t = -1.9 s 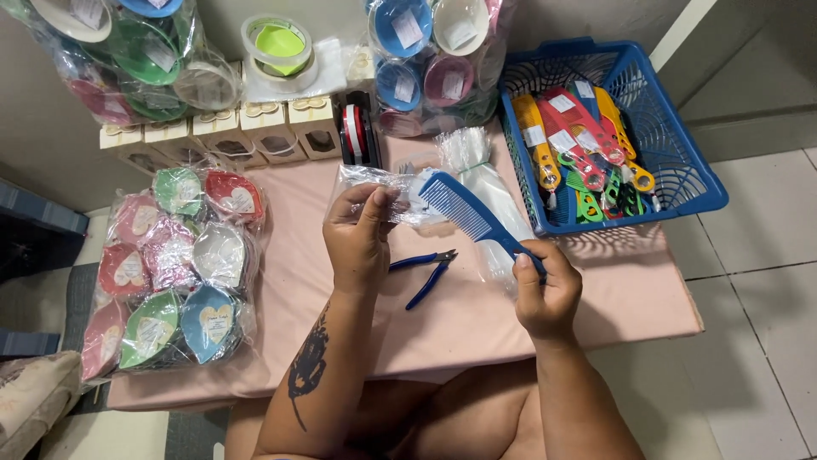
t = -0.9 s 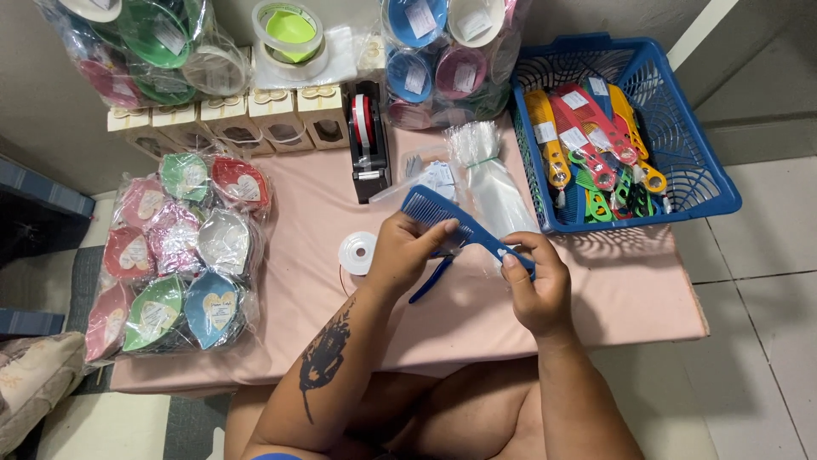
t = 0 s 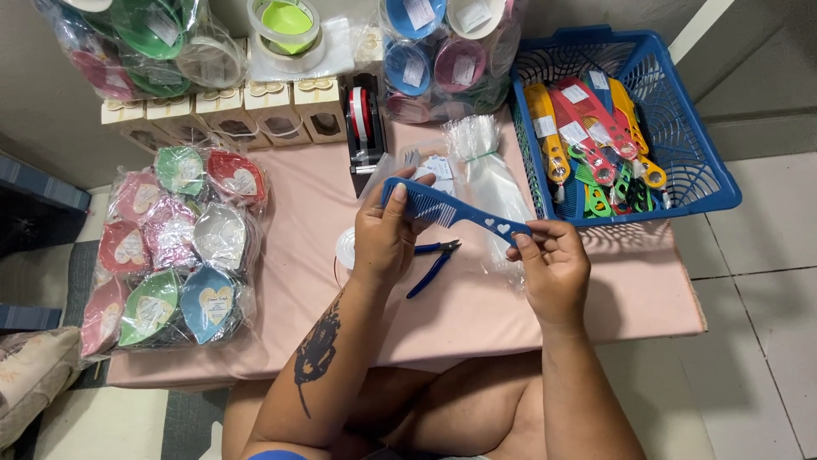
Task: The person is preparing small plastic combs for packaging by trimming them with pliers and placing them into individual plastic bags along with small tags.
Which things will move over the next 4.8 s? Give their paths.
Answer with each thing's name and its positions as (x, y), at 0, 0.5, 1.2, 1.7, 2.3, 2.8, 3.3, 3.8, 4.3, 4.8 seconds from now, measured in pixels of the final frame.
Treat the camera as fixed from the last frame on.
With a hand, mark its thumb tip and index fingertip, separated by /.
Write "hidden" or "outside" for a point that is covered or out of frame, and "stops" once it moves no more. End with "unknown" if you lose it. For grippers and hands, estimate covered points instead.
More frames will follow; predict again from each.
blue plastic comb: (460, 212) (449, 215) (435, 214) (431, 213) (463, 213) (463, 213) (482, 214) (462, 192) (518, 225) (540, 219)
clear plastic sleeve bag: (428, 198) (449, 213) (451, 215) (448, 214) (482, 213) (482, 214) (501, 216) (481, 187) (532, 212) (556, 201)
left hand: (400, 187)/(409, 168) (441, 209)/(456, 190) (441, 207)/(458, 188) (438, 206)/(455, 185) (399, 187)/(417, 166) (410, 193)/(427, 172) (434, 206)/(440, 195) (417, 193)/(424, 178) (502, 262)/(516, 263) (445, 267)/(488, 209)
right hand: (522, 236)/(530, 225) (520, 235)/(527, 229) (520, 238)/(516, 218) (514, 246)/(521, 227) (542, 235)/(552, 225) (550, 233)/(553, 226) (574, 230)/(574, 223) (584, 232)/(592, 234) (538, 241)/(523, 239) (546, 235)/(542, 234)

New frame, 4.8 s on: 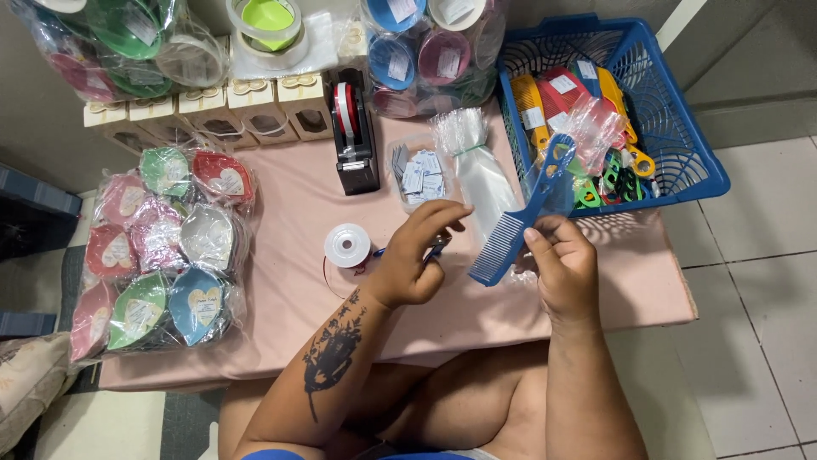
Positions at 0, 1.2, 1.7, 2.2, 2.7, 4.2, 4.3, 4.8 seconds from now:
blue plastic comb: (526, 213) (430, 225) (438, 226) stops
clear plastic sleeve bag: (541, 195) (415, 215) (423, 217) stops
left hand: (431, 264)/(471, 205) (434, 212)/(443, 205) (443, 219)/(455, 207) (438, 217)/(455, 212) (438, 218)/(460, 211) (460, 226)/(463, 245) (458, 223)/(465, 242) (437, 221)/(457, 233)
right hand: (532, 230)/(529, 228) (501, 241)/(492, 223) (514, 239)/(499, 224) (511, 241)/(494, 225) (509, 241)/(491, 226) (496, 254)/(476, 225) (497, 252)/(477, 227) (495, 249)/(470, 225)

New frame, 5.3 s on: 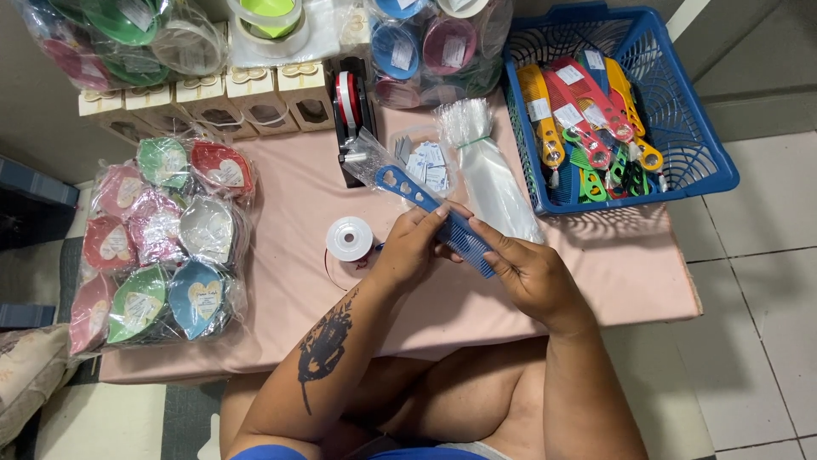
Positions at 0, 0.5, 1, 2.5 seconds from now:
left hand: (442, 208)/(467, 216) (439, 204)/(463, 210) (446, 216)/(458, 212) (461, 219)/(466, 223)
right hand: (492, 254)/(471, 221) (472, 278)/(466, 231) (473, 269)/(465, 233) (513, 227)/(504, 229)

